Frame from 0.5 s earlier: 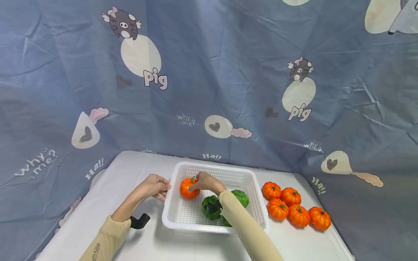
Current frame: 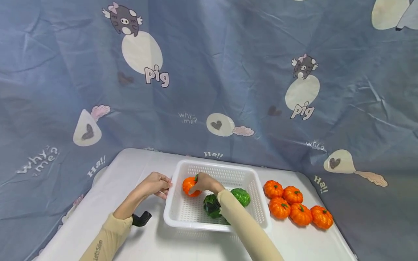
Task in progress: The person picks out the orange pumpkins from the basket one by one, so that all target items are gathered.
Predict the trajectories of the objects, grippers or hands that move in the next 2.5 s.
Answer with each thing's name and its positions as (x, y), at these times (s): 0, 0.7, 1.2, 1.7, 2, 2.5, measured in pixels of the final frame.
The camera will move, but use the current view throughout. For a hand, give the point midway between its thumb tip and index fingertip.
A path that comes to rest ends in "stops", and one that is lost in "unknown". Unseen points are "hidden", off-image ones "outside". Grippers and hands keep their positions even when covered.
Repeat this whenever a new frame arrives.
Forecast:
orange pumpkin: (191, 186) (206, 190) (217, 200) (272, 212) (298, 223) (296, 230)
right hand: (188, 189) (203, 188) (215, 198) (269, 212) (295, 223) (294, 230)

